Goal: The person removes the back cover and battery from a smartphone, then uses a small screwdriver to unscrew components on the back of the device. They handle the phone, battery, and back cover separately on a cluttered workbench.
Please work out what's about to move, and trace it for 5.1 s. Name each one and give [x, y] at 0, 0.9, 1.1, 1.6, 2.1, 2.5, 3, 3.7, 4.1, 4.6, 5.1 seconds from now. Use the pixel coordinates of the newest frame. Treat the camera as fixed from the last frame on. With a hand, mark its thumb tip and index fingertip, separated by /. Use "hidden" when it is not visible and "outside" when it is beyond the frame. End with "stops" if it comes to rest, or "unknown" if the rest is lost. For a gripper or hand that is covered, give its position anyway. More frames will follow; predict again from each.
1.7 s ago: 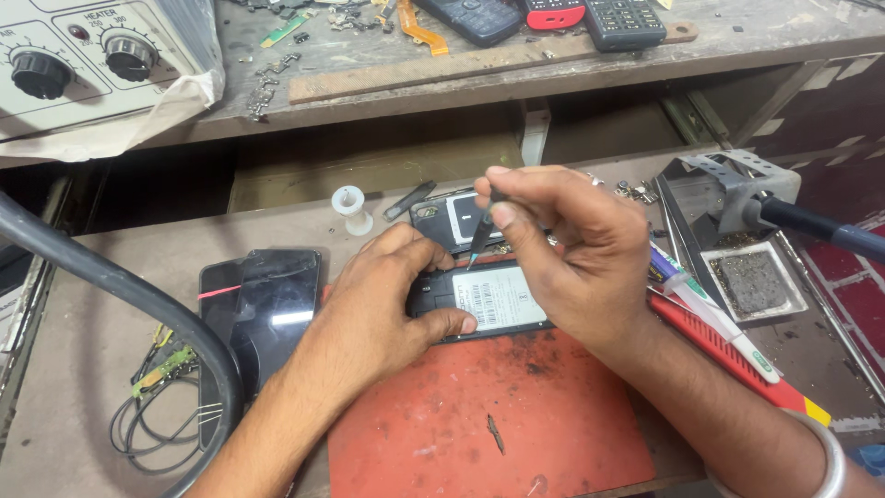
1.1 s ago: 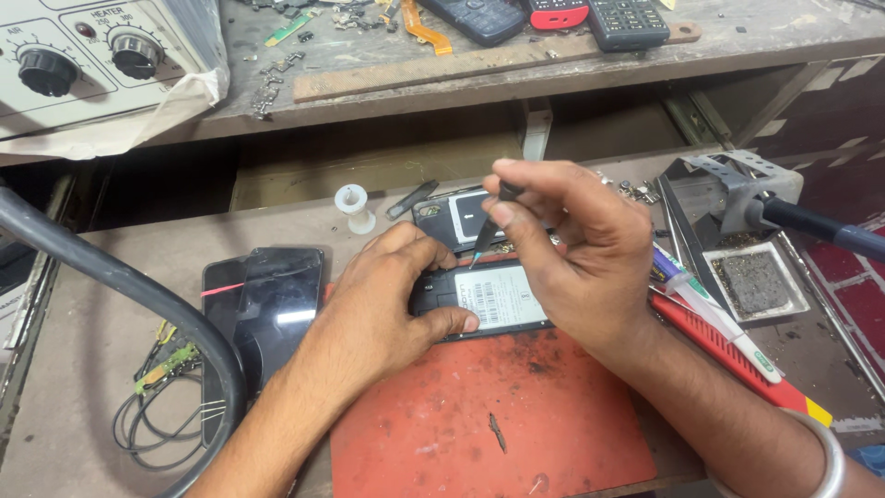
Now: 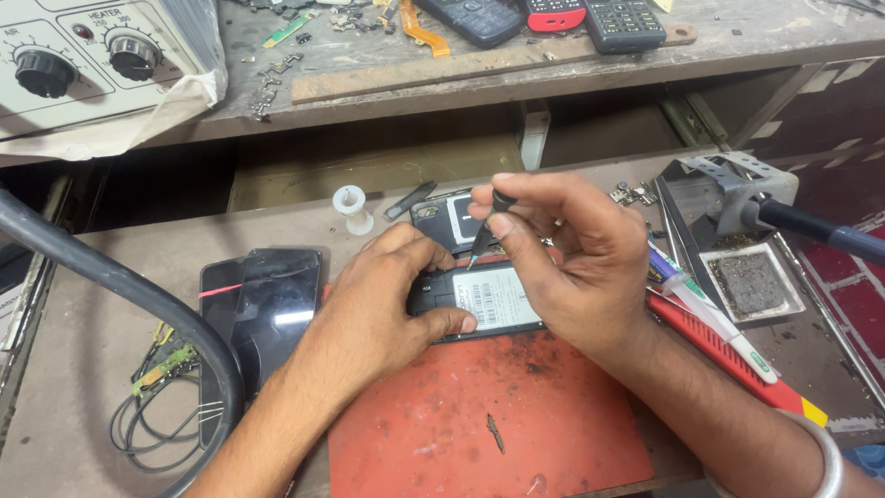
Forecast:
small black and teal screwdriver: [485, 232] [492, 221] [496, 218] [512, 209] [518, 207] [519, 206] [520, 205] [524, 198] [524, 196] [524, 203] [520, 210]
left hand: [471, 331]/[449, 263] [471, 326]/[448, 266] [454, 283]/[449, 262] [452, 275]/[463, 269] [450, 268]/[456, 259] [454, 269]/[460, 260] [445, 256]/[453, 249] [473, 264]/[487, 240] [461, 261]/[481, 236] [459, 256]/[470, 241] [432, 257]/[450, 251]
right hand: [494, 225]/[500, 187] [492, 220]/[506, 175] [500, 214]/[519, 168] [518, 201]/[540, 155] [523, 200]/[550, 150] [524, 200]/[550, 151] [526, 198]/[552, 149] [524, 198]/[546, 152] [524, 198]/[546, 151] [532, 195]/[556, 150] [527, 201]/[549, 156]

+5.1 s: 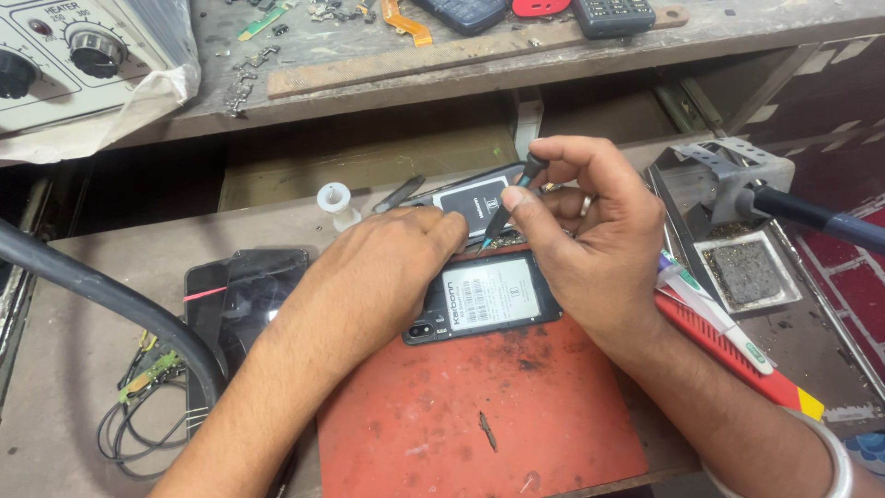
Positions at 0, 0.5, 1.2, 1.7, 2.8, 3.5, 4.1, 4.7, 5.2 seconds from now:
small black and teal screwdriver: [509, 202] [509, 207] [520, 196] [535, 189] [536, 186] [468, 254] [480, 246] [467, 260] [450, 290]
left hand: [421, 253]/[439, 246] [423, 256]/[445, 261] [444, 263]/[456, 261] [421, 221]/[428, 208] [460, 365]/[437, 263] [420, 364]/[413, 272] [420, 346]/[405, 270] [424, 348]/[409, 264] [420, 350]/[407, 272]
right hand: [516, 193]/[536, 145] [517, 195]/[536, 157] [532, 185]/[554, 140] [545, 175]/[571, 129] [553, 169]/[581, 117] [464, 273]/[475, 201] [476, 256]/[498, 187] [464, 274]/[476, 205] [455, 308]/[451, 263]

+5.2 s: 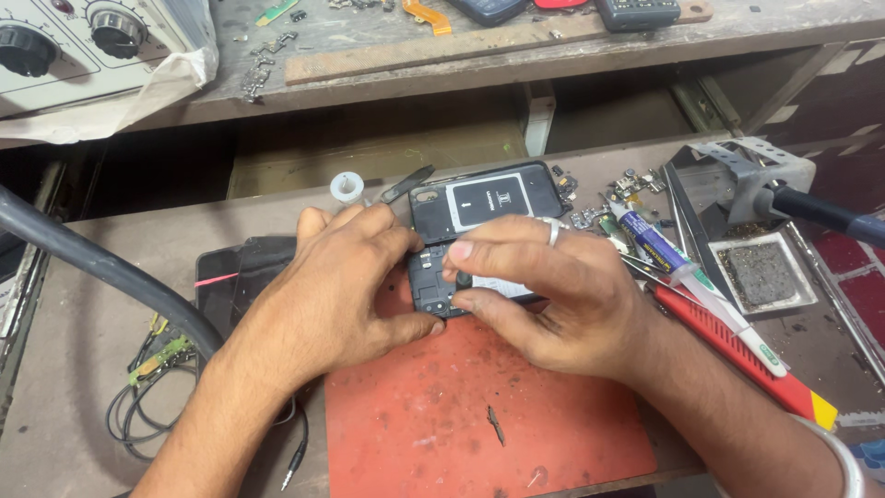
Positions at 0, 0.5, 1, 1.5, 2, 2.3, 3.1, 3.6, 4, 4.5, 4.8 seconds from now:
small black and teal screwdriver: [463, 281] [471, 284] [467, 278] [482, 266] [481, 271] [480, 275] [479, 268] stops
opened black smartphone with white label: [481, 284] [496, 282] [504, 278] [492, 292] [491, 296] [487, 296] [485, 287] [485, 283] [477, 281] [483, 282] [485, 280]
left hand: [429, 341]/[418, 262] [452, 314]/[460, 281] [481, 312]/[454, 286] [474, 292]/[475, 277] [474, 285]/[485, 270] [465, 291]/[480, 254] [451, 288]/[452, 264] [423, 262]/[452, 237] [414, 253]/[435, 234] [426, 270]/[450, 258] [435, 277]/[457, 266]
right hand: [467, 300]/[465, 253] [475, 298]/[476, 264] [476, 286]/[472, 259] [492, 273]/[495, 230] [487, 276]/[491, 237] [484, 278]/[489, 248] [487, 276]/[486, 228] [480, 295]/[487, 230] [481, 288]/[485, 234] [485, 292]/[489, 237] [490, 289]/[495, 238]

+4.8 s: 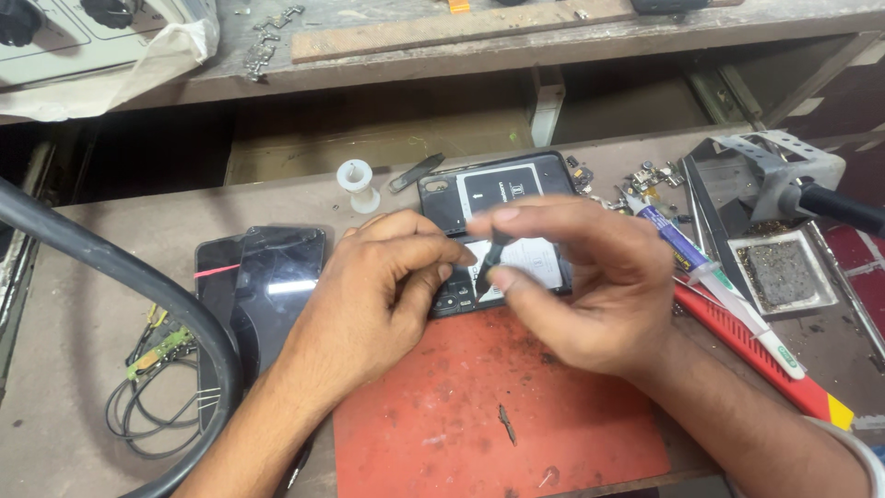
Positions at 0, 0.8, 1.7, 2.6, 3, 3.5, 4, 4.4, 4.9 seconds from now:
small black and teal screwdriver: [491, 260] [547, 213] [543, 212] [557, 192] [529, 225] [513, 243] [517, 261] stops
left hand: [444, 268]/[467, 258] [474, 321]/[476, 312] [472, 309]/[453, 305] [429, 215]/[436, 205] [451, 288]/[462, 259] stops
right hand: [502, 282]/[511, 230] [548, 209]/[593, 154] [546, 208]/[585, 156] [557, 185]/[600, 136] [522, 223]/[543, 169] [507, 249]/[528, 193] [505, 271]/[533, 239] [517, 269]/[533, 234] [511, 276]/[526, 237]

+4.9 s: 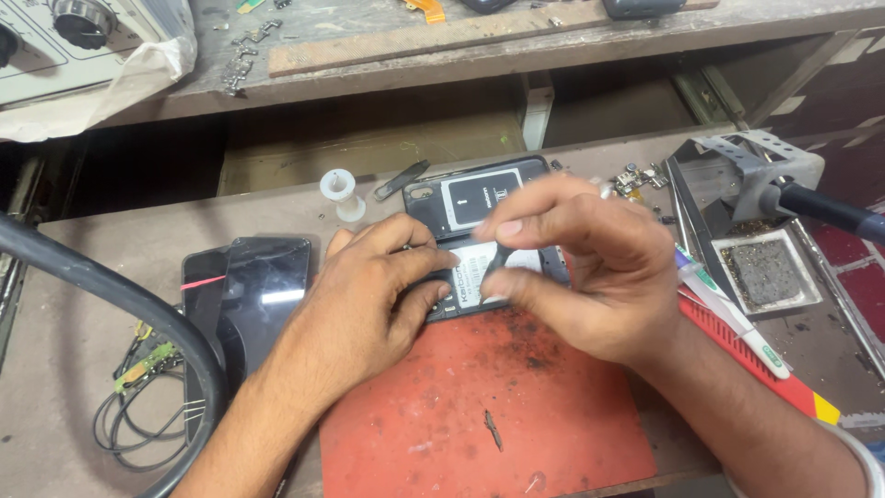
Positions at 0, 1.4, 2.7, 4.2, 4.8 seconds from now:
small black and teal screwdriver: [496, 266] [511, 259] [494, 260] [526, 208] [539, 195]
opened black smartphone with white label: [481, 275] [488, 276] [484, 275] [495, 272] [510, 267]
left hand: [443, 296]/[451, 267] [449, 294]/[457, 269] [443, 297]/[459, 276] [474, 310]/[465, 309] [476, 308]/[478, 293]
right hand: [496, 280]/[508, 242] [502, 265]/[519, 221] [503, 271]/[503, 214] [521, 214]/[552, 143] [534, 199]/[573, 124]

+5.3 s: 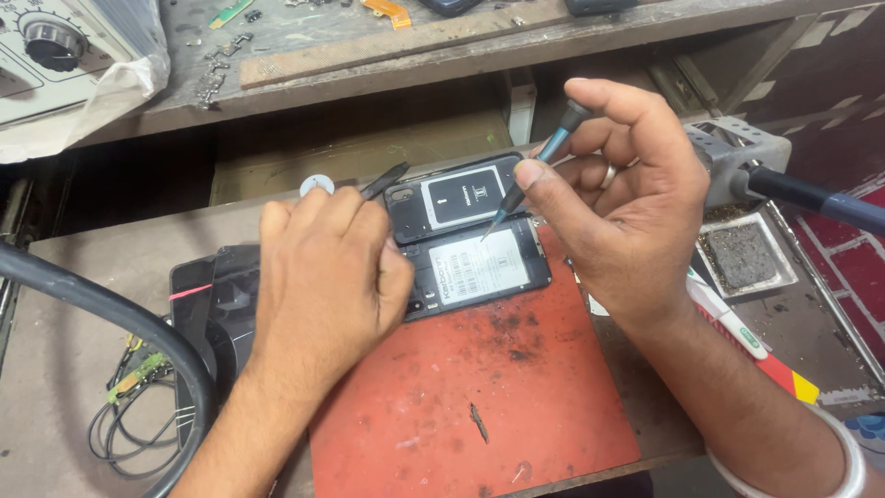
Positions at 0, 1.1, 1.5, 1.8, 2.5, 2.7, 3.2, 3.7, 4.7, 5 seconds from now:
small black and teal screwdriver: [534, 169] [507, 227] [549, 224] [547, 225] [543, 230] [540, 240] [543, 244] [554, 239] [543, 242] [542, 246]
left hand: [393, 249]/[378, 244] [470, 314]/[466, 270] stops
right hand: [532, 169]/[572, 96] [507, 234]/[518, 173] [550, 227]/[573, 169] [548, 231]/[568, 175] [543, 240]/[561, 186] [542, 256]/[553, 197] [549, 255]/[558, 216] [542, 252]/[570, 215] [546, 256]/[557, 214] [555, 246]/[557, 212]

